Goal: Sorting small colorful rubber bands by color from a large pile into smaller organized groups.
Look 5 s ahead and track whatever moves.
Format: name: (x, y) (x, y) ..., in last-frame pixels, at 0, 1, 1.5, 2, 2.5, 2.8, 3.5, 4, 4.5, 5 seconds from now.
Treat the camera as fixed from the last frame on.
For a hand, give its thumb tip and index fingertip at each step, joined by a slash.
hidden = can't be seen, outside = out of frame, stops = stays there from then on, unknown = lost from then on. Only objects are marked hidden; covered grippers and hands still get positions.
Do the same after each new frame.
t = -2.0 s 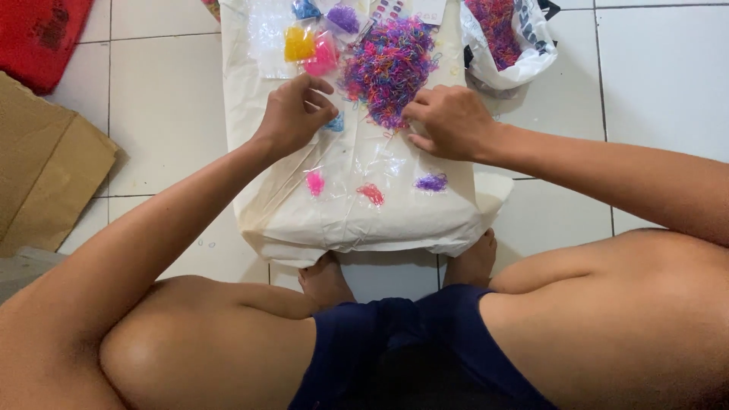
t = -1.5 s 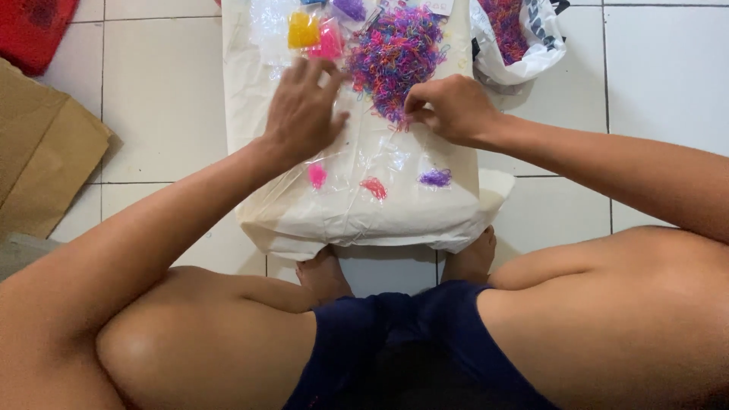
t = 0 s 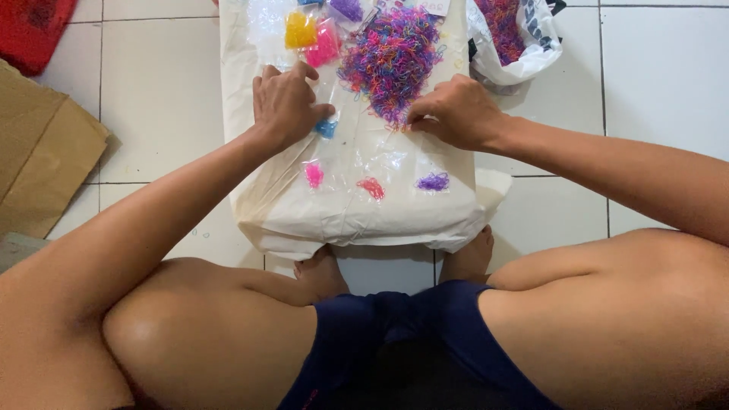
small clear bag of blue rubber bands: (326, 123) (331, 119) (328, 117) (335, 107) stops
small clear bag of yellow rubber bands: hidden hidden hidden hidden (286, 112) (286, 112) (309, 103) (342, 120) (352, 126) (334, 124)
left hand: (331, 108)/(315, 79) (331, 108)/(316, 77) (325, 106)/(317, 80) (330, 96)/(329, 85) (285, 77)/(283, 75) (273, 80)/(242, 87) (311, 94)/(301, 83) (345, 116)/(337, 102) (352, 125)/(345, 106) (353, 127)/(354, 101)
right hand: (418, 121)/(415, 123) (410, 125)/(418, 117) (416, 119)/(421, 117) (409, 115)/(405, 112) (411, 114)/(408, 112) (411, 116)/(410, 114) (395, 96)/(393, 96) (383, 93)/(384, 93) (378, 87)/(379, 93) (387, 78)/(378, 71)

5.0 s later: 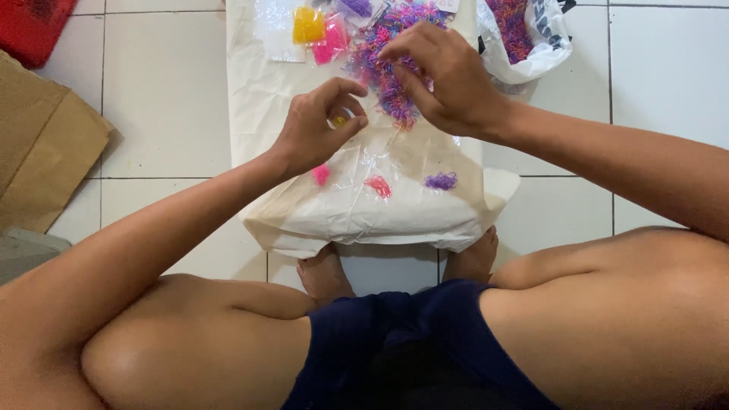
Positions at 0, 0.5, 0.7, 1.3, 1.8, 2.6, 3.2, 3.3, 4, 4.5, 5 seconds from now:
small clear bag of yellow rubber bands: (341, 120) (328, 112) (326, 116) (351, 130) (352, 132) (354, 137) (359, 141) (360, 141) (357, 134) (360, 135) (350, 126)
left hand: (359, 123)/(361, 96) (353, 113)/(348, 111) (356, 122)/(349, 123) (352, 127)/(348, 101) (349, 125)/(349, 109) (352, 131)/(352, 113) (356, 136)/(360, 120) (356, 136)/(360, 119) (365, 147)/(368, 119) (363, 148)/(371, 119) (357, 135)/(362, 107)
right hand: (397, 73)/(388, 65) (410, 119)/(413, 114) (402, 118)/(415, 116) (407, 109)/(404, 106) (406, 109)/(403, 101) (388, 95)/(388, 85) (381, 103)/(382, 94) (381, 104)/(382, 95) (380, 110)/(380, 102) (379, 106)/(395, 123) (405, 67)/(393, 91)

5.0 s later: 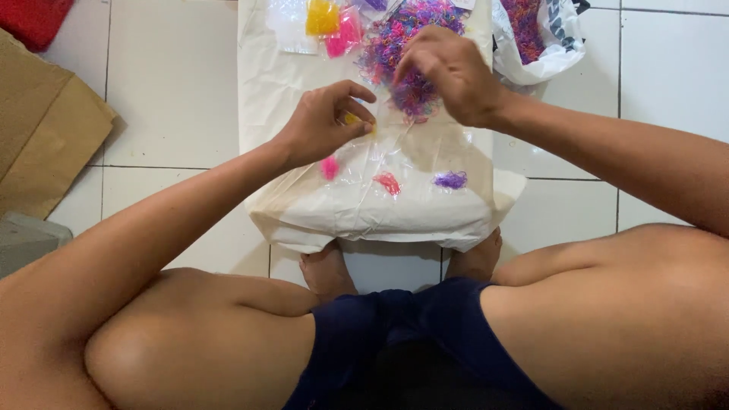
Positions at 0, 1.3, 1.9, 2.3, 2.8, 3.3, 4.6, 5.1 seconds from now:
small clear bag of yellow rubber bands: (359, 122) hidden hidden hidden hidden hidden (325, 112) (325, 112)
small clear bag of pink rubber bands: (329, 166) (329, 166) (346, 147) (355, 140) (362, 139) (365, 130) (355, 133) (355, 133)
left hand: (366, 131)/(372, 102) (353, 144)/(360, 127) (349, 142)/(353, 125) (357, 130)/(357, 114) (363, 131)/(363, 111) (358, 124)/(357, 108) (350, 125)/(351, 107) (348, 124)/(348, 106)
right hand: (417, 62)/(404, 87) (426, 98)/(428, 96) (431, 102)/(421, 98) (419, 98)/(412, 94) (403, 104)/(391, 107) (414, 75)/(406, 76) (422, 110)/(431, 99) (432, 109)/(439, 110)

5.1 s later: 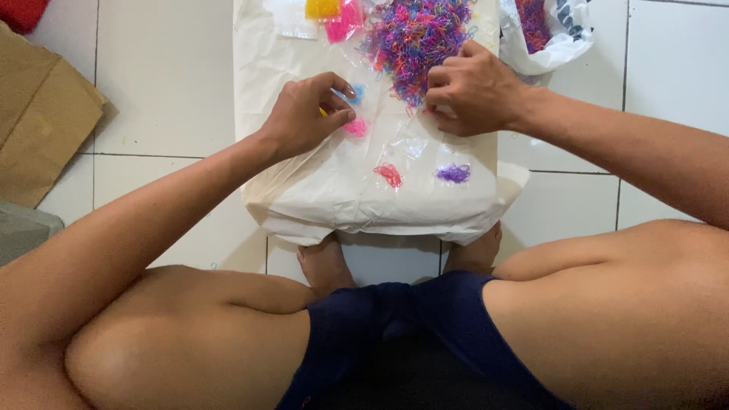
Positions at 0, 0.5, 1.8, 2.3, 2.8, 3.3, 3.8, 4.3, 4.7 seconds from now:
left hand: (348, 117)/(348, 98) (348, 118)/(349, 98) (347, 118)/(348, 100) (345, 124)/(349, 105) (378, 109)/(380, 84) (410, 94)/(407, 95) (396, 83)/(388, 74) (356, 88)/(345, 63) (354, 106)/(349, 103)
right hand: (434, 102)/(441, 102) (429, 105)/(432, 101) (427, 98)/(429, 100) (432, 98)/(424, 94) (426, 95)/(429, 87) (433, 90)/(438, 80) (437, 95)/(440, 86) (437, 101)/(437, 95) (435, 104)/(434, 96)

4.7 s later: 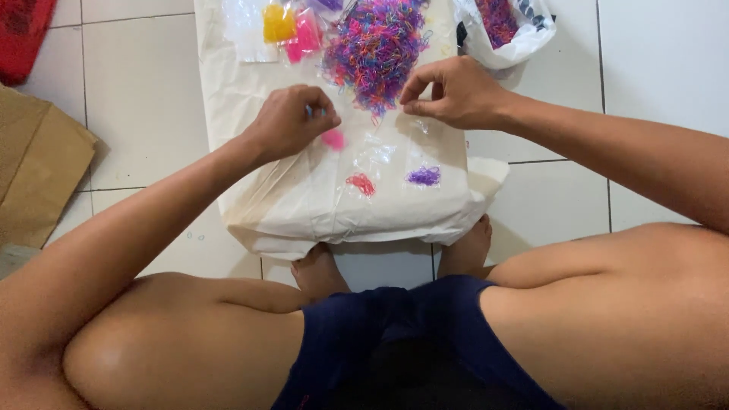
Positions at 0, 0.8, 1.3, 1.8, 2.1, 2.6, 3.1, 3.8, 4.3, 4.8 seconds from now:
small clear bag of pink rubber bands: (331, 134) (351, 138) (298, 155) (292, 156) stops
small clear bag of red rubber bands: (362, 178) (362, 178) (362, 178) (362, 178) (369, 182) (365, 161) (370, 162) (354, 146) (358, 156) (360, 173)
left hand: (333, 122)/(328, 120) (352, 126)/(348, 125) (303, 139)/(301, 138) (352, 150)/(340, 141) (369, 175)/(348, 158) (361, 153)/(355, 152) (363, 152)/(356, 149) (372, 157)/(369, 142) (373, 163)/(378, 141) (368, 167)/(366, 161)
right hand: (409, 113)/(407, 106) (389, 107)/(390, 103) (411, 100)/(405, 99) (386, 114)/(398, 117) (379, 109)/(393, 109) (393, 113)/(393, 112) (391, 119)/(389, 117) (384, 121)/(387, 116) (381, 148)/(377, 150) (425, 91)/(426, 84)

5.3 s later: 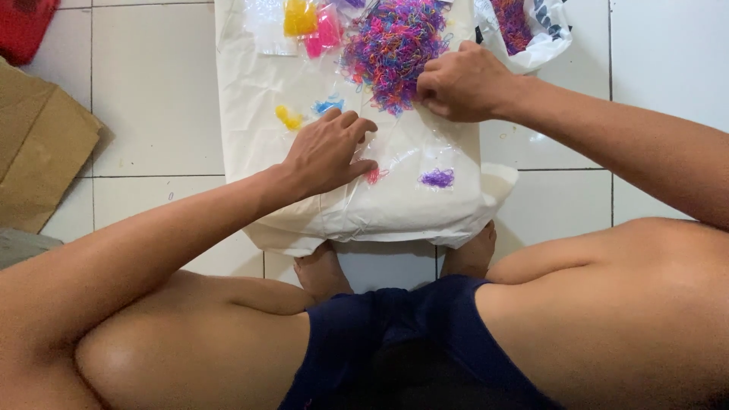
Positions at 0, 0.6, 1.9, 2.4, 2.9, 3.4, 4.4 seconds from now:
small clear bag of blue rubber bands: (329, 102) (329, 102) (329, 102) (324, 97) (355, 83) (360, 92) (349, 105)
left hand: (371, 162)/(370, 129) (370, 172)/(372, 142) (297, 92)/(283, 63) (326, 49)/(327, 38) (364, 46)/(356, 52) (377, 47)/(367, 52) (347, 55)/(336, 58)
right hand: (426, 93)/(433, 92) (438, 83)/(439, 87) (438, 87)/(442, 85) (437, 86)/(442, 84) (385, 57)/(392, 58) (387, 49)/(387, 50) (424, 63)/(425, 61)

